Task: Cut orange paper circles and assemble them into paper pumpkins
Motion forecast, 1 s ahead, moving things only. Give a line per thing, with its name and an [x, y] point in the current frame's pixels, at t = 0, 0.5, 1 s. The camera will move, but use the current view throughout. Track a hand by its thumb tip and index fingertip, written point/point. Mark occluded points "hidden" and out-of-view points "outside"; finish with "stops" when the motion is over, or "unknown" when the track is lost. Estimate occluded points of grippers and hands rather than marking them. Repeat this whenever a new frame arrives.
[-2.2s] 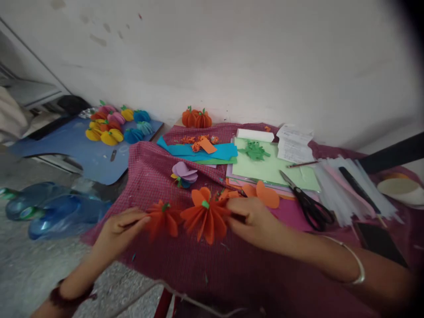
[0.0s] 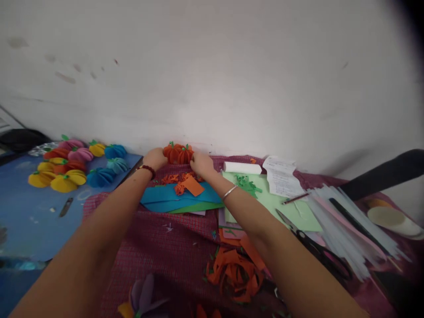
orange paper pumpkin with long stem: [172, 154] [161, 137] outside
orange paper pumpkin with green stem: [185, 155] [184, 144] [64, 296]
left hand: [169, 159]/[167, 160] [155, 145]/[154, 151] outside
right hand: [193, 160]/[193, 161] [193, 154]/[193, 156] [136, 259]/[141, 264]

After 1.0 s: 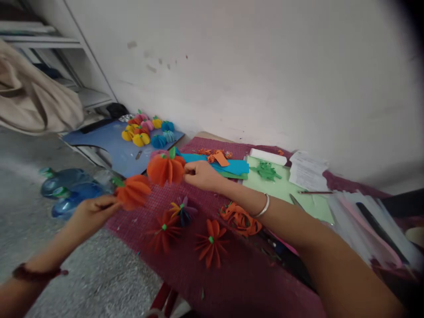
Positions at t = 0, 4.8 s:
orange paper pumpkin with long stem: [133, 192] [197, 210]
orange paper pumpkin with green stem: [166, 169] [306, 294]
left hand: [124, 204]/[124, 210] [183, 139]/[179, 141]
right hand: [187, 176]/[188, 181] [330, 173]/[324, 173]

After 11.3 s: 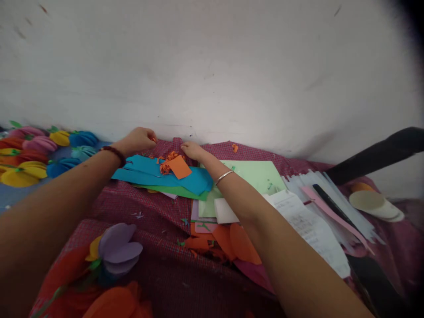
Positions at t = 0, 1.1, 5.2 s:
stack of blue and green paper strips: [162, 178] [150, 224] [136, 236]
maroon woven tablecloth: [199, 278] [202, 286] [225, 294]
left hand: [156, 147]/[157, 147] [187, 191]/[176, 197] unknown
right hand: [182, 147]/[180, 153] [186, 144]/[183, 144] [385, 306]/[361, 287]

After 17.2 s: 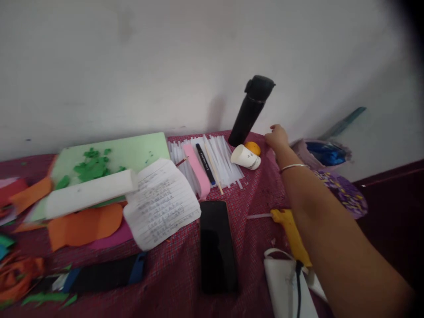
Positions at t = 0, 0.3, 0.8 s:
maroon woven tablecloth: [132, 296] [132, 296] [110, 290]
right hand: [270, 136]/[271, 129] [253, 138]/[252, 136] [175, 147]/[176, 145]

